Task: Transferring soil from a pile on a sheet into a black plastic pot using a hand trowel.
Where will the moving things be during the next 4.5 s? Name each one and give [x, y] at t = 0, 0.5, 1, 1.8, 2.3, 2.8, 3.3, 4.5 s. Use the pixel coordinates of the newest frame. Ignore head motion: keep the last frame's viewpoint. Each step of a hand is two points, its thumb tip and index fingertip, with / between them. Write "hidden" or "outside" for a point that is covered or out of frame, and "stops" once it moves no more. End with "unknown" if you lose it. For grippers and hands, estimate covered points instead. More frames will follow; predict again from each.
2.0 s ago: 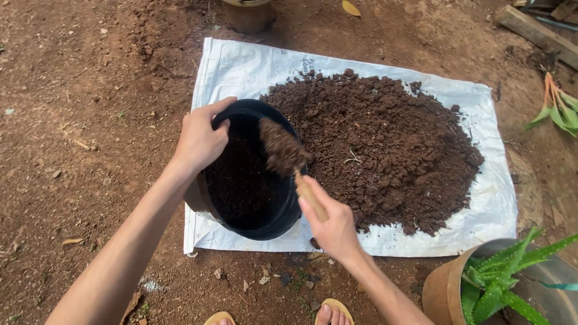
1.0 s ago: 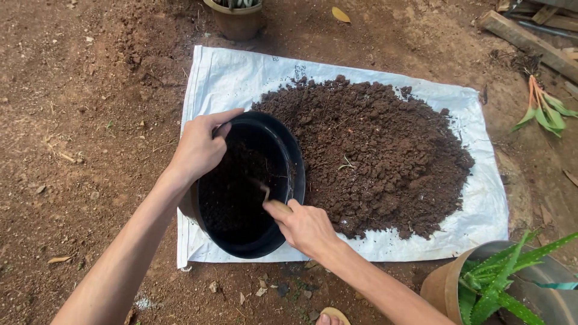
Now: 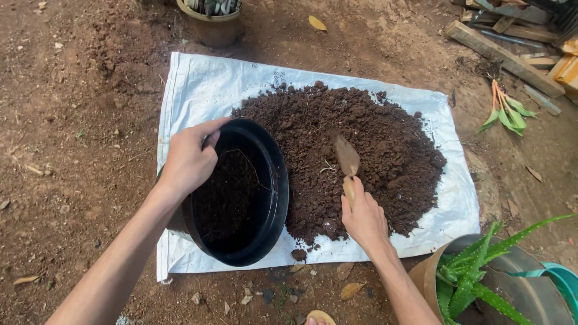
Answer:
black plastic pot: [230, 192] [229, 190] [226, 189] [222, 190] [219, 188] [215, 189] [224, 188] [221, 185]
hand trowel with wooden handle: [349, 172] [307, 183] [337, 211] [304, 187] [298, 182] [247, 185] [327, 206] [308, 171]
left hand: [216, 133]/[228, 119] [214, 130]/[228, 117] [197, 134]/[209, 118] [191, 134]/[202, 117] [185, 130]/[192, 115] [179, 133]/[188, 117] [200, 130]/[210, 114] [188, 128]/[198, 112]
right hand: [345, 196]/[354, 177] [302, 198]/[306, 186] [344, 227]/[345, 221] [306, 197]/[305, 188] [307, 208]/[308, 192] [259, 226]/[261, 196] [338, 225]/[340, 211] [308, 190]/[313, 176]

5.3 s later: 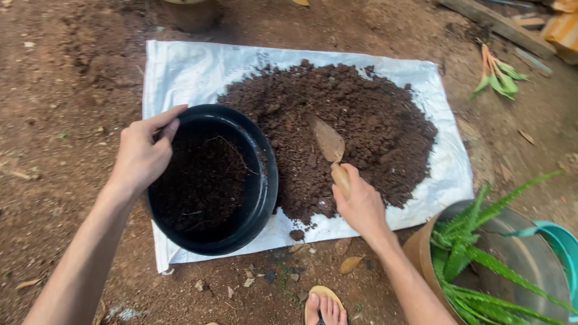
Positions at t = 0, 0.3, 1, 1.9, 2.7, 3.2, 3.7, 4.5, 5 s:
black plastic pot: [211, 180] [223, 174] [218, 180] [212, 183] [211, 182] [211, 184] [207, 181] [211, 184] [212, 182]
hand trowel with wooden handle: [334, 158] [328, 156] [300, 170] [291, 174] [341, 165] [301, 182] [315, 184] [312, 156] [320, 176]
left hand: [176, 122]/[186, 106] [199, 116]/[207, 102] [198, 122]/[208, 104] [175, 128]/[184, 110] [172, 125]/[181, 107] [177, 127]/[187, 111] [168, 123]/[178, 107] [174, 127]/[182, 109] [176, 126]/[184, 110]
right hand: [335, 187]/[344, 167] [329, 181]/[330, 168] [296, 185]/[301, 170] [298, 202]/[299, 179] [340, 191]/[340, 177] [299, 201]/[308, 183] [315, 198]/[317, 180] [310, 191]/[315, 165] [322, 208]/[325, 182]

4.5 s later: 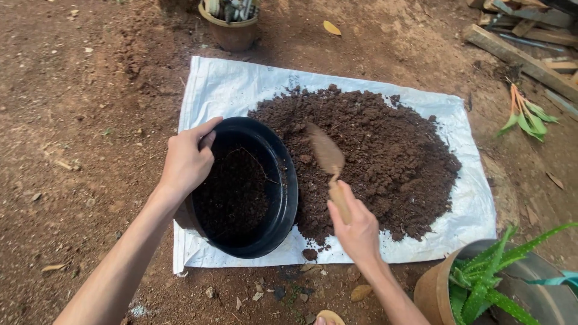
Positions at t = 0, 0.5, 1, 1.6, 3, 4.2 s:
hand trowel with wooden handle: [333, 172] [338, 194] [323, 198] [319, 180] [315, 194] [296, 175]
right hand: [329, 206]/[336, 181] [337, 225]/[342, 200] [320, 223]/[326, 197] [320, 217]/[329, 184] [313, 224]/[321, 194] [299, 216]/[301, 186]

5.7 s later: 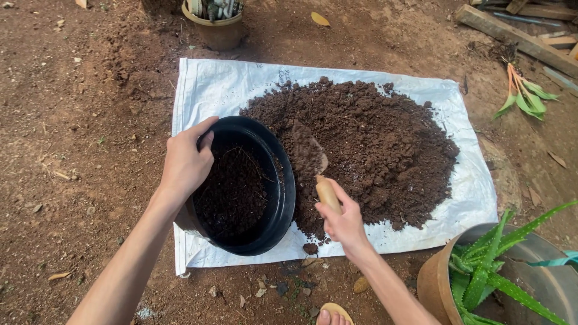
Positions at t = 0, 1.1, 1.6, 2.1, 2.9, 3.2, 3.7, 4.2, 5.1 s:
hand trowel with wooden handle: [319, 174] [328, 189] [327, 182] [374, 144] [347, 167] [342, 176] [340, 179] [339, 176] [343, 169]
left hand: [211, 132]/[216, 117] [208, 135]/[214, 119] [211, 134]/[215, 117] [209, 134]/[214, 113] [222, 138]/[226, 133] [225, 140]/[238, 121] [228, 138]/[234, 117] [231, 138]/[238, 119] [233, 136]/[234, 116]
right hand: [316, 208]/[327, 177] [324, 208]/[333, 188] [337, 205]/[330, 191] [366, 174]/[381, 149] [353, 200]/[357, 168] [344, 209]/[343, 183] [342, 214]/[345, 182] [333, 201]/[337, 182] [342, 192]/[347, 174]

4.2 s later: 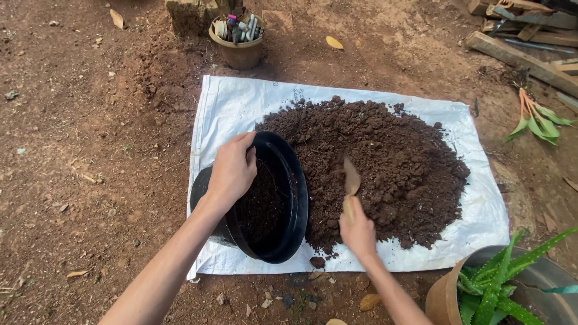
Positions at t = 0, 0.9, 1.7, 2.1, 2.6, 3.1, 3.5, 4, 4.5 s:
hand trowel with wooden handle: [350, 190] [355, 184] [361, 206] [347, 199] [362, 193] [291, 201] [368, 192] [343, 194] [334, 198]
left hand: [252, 149]/[259, 132] [253, 147]/[255, 129] [251, 148]/[255, 130] [253, 150]/[257, 132] [243, 151]/[249, 133] [243, 155]/[252, 131] [232, 156]/[243, 129] [230, 158]/[242, 128] [234, 165]/[246, 131]
right hand: [344, 215]/[349, 197] [354, 206]/[360, 189] [360, 217]/[367, 204] [346, 210]/[346, 198] [362, 208]/[363, 195] [297, 236]/[299, 208] [357, 212]/[368, 196] [346, 208]/[344, 194] [322, 227]/[334, 208]

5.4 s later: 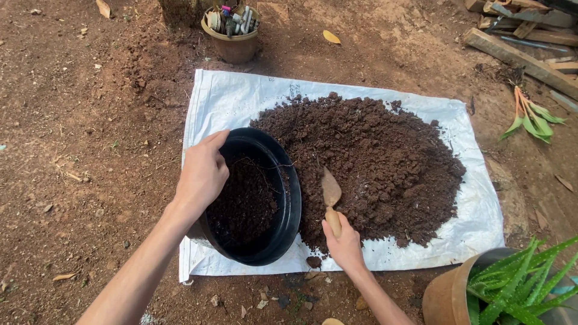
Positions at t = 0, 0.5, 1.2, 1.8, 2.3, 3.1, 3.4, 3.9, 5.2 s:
hand trowel with wooden handle: [331, 204] [325, 200] [301, 203] [320, 197] [342, 196] [332, 188] [276, 192] [319, 179] [355, 63]
left hand: [217, 163]/[228, 129] [224, 155]/[233, 129] [227, 151]/[231, 128] [215, 150]/[219, 130] [223, 152]/[223, 129] [221, 151]/[222, 129] [226, 149]/[225, 126] [219, 147]/[227, 128] [226, 143]/[236, 127]
right hand: [328, 222]/[333, 212] [327, 213]/[323, 208] [299, 242]/[307, 217] [317, 222]/[329, 203] [334, 217]/[339, 206] [334, 207]/[332, 193] [283, 227]/[287, 201] [315, 213]/[326, 199] [331, 110]/[342, 111]

